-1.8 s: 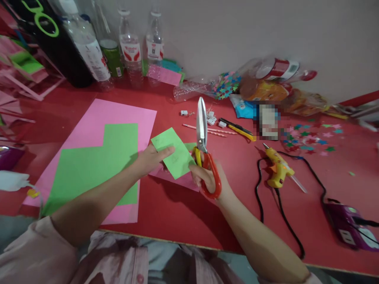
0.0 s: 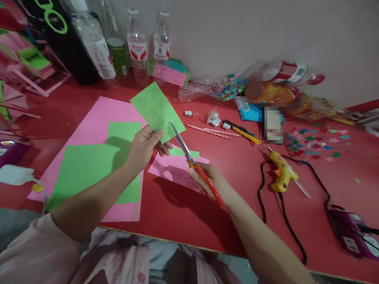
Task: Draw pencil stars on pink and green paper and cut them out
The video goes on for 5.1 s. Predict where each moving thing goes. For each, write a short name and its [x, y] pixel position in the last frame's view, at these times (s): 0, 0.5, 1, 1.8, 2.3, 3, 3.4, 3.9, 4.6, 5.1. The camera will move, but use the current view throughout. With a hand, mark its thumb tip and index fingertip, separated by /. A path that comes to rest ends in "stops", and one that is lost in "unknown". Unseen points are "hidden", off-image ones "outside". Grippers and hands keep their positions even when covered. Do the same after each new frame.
small green paper with pencil stars: [157, 111] [158, 113] [161, 115] [166, 121] [165, 126] [168, 130] [173, 138] [173, 136] [173, 148] [175, 152]
left hand: [165, 129]/[163, 134] [163, 130]/[162, 136] [166, 133]/[165, 139] [171, 138]/[168, 146] [163, 128]/[162, 134] [166, 132]/[167, 139] [172, 138]/[167, 147] [173, 137]/[169, 143] [171, 134]/[170, 144] [175, 138]/[170, 147]

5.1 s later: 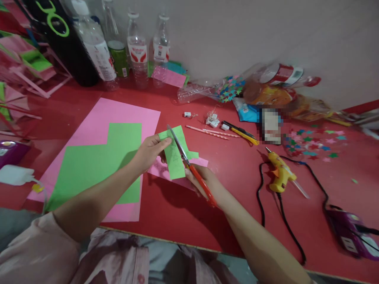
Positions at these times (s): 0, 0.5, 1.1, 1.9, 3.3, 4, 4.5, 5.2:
scissors with red and yellow handles: [186, 161] [188, 159] [209, 143] [204, 146] [236, 140] [217, 143] [193, 159] [190, 160]
small green paper with pencil stars: [175, 152] [174, 154] [174, 145] [168, 137] hidden hidden [167, 147] [167, 147]
pink paper with pencil stars: [179, 181] [179, 181] [179, 181] [187, 172] [183, 137] [163, 127] [128, 118] [144, 127]
left hand: [175, 138]/[170, 148] [173, 138]/[171, 143] [167, 143]/[165, 129] [174, 165]/[177, 147] [179, 145]/[177, 163] [177, 138]/[173, 153] [156, 122]/[162, 137] [170, 132]/[175, 149]
right hand: [180, 168]/[190, 179] [181, 165]/[191, 177] [200, 150]/[209, 158] [207, 162]/[206, 156] [207, 147]/[215, 150] [201, 153]/[208, 156] [181, 169]/[196, 173] [180, 169]/[191, 177]

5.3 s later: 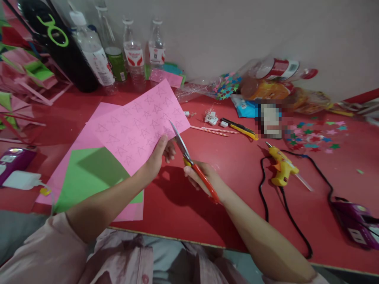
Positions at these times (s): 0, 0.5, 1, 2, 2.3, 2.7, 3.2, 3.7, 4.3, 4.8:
scissors with red and yellow handles: [189, 158] [189, 158] [205, 145] [206, 145] [204, 145] [202, 147] stops
pink paper with pencil stars: [141, 126] [140, 126] [167, 108] [169, 107] [168, 113] [164, 118] [163, 117] [164, 119] stops
left hand: [168, 132]/[174, 150] [171, 132]/[174, 147] [173, 153]/[173, 133] [164, 126]/[157, 114] [164, 133]/[163, 128] [161, 141]/[157, 131] [158, 141]/[150, 127] [160, 142]/[155, 129] [160, 142]/[158, 133] [159, 140]/[156, 135]
right hand: [180, 166]/[190, 176] [179, 165]/[192, 176] [195, 152]/[204, 165] [198, 150]/[203, 164] [195, 152]/[198, 165] [194, 154]/[198, 169] [188, 160]/[201, 165] [192, 156]/[196, 170] [192, 156]/[198, 169] [193, 155]/[200, 169]

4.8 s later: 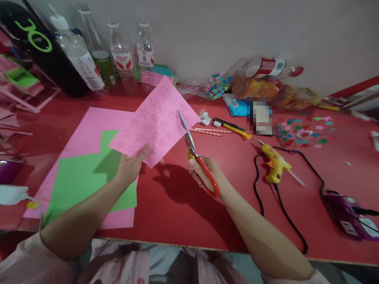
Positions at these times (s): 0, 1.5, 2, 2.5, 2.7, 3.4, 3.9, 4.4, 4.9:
pink paper with pencil stars: [155, 123] [152, 124] [150, 128] [148, 132] [148, 132] [150, 131] [153, 132] [156, 136] [159, 140]
left hand: [150, 144]/[148, 139] [144, 139]/[142, 141] [140, 141]/[137, 136] [139, 142]/[134, 132] [141, 142]/[135, 138] [143, 143]/[141, 132] [145, 144]/[144, 134] [148, 147]/[148, 138] [151, 150]/[150, 144]
right hand: [185, 158]/[193, 171] [187, 159]/[199, 171] [187, 159]/[202, 170] [187, 162]/[201, 172] [188, 159]/[200, 173] [187, 160]/[198, 172] [186, 158]/[197, 174] [185, 157]/[194, 172] [185, 157]/[191, 172]

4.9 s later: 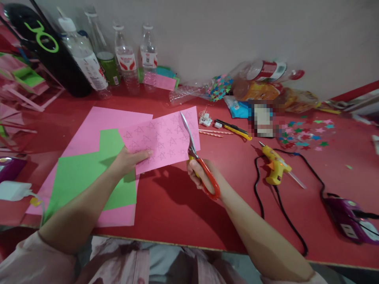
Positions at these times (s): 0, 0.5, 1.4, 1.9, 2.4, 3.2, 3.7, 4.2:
scissors with red and yellow handles: [193, 148] [194, 149] [194, 149] [206, 141] [224, 138] [193, 151] [184, 162] [183, 162]
pink paper with pencil stars: [161, 140] [163, 139] [159, 144] [168, 162] [174, 139] [130, 115] stops
left hand: [153, 150]/[152, 144] [155, 150]/[155, 143] [155, 150]/[155, 142] [161, 167]/[161, 160] [155, 158]/[166, 163] [146, 138]/[139, 145] [148, 138]/[139, 143] [149, 138]/[140, 146]
right hand: [186, 157]/[192, 172] [188, 157]/[195, 174] [189, 153]/[193, 171] [189, 154]/[199, 159] [195, 152]/[201, 152] [183, 167]/[192, 168] [175, 178]/[188, 180] [175, 174]/[186, 180]

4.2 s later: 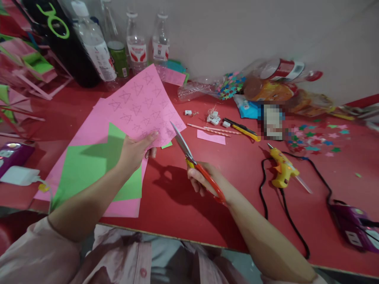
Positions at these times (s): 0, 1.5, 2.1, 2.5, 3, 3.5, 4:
scissors with red and yellow handles: [191, 159] [191, 158] [191, 157] [190, 158] [186, 149] [180, 143] [185, 150]
pink paper with pencil stars: [142, 108] [149, 113] [155, 119] [156, 119] [157, 118] [153, 117] [156, 123]
left hand: [158, 133]/[149, 140] [161, 138]/[153, 143] [163, 141]/[153, 150] [166, 142]/[158, 148] [167, 139]/[162, 147] [164, 136]/[162, 144] [167, 140]/[165, 148]
right hand: [183, 170]/[192, 177] [182, 167]/[190, 177] [181, 166]/[191, 176] [181, 164]/[190, 176] [176, 160]/[184, 173] [174, 152]/[181, 168] [179, 159]/[186, 174]

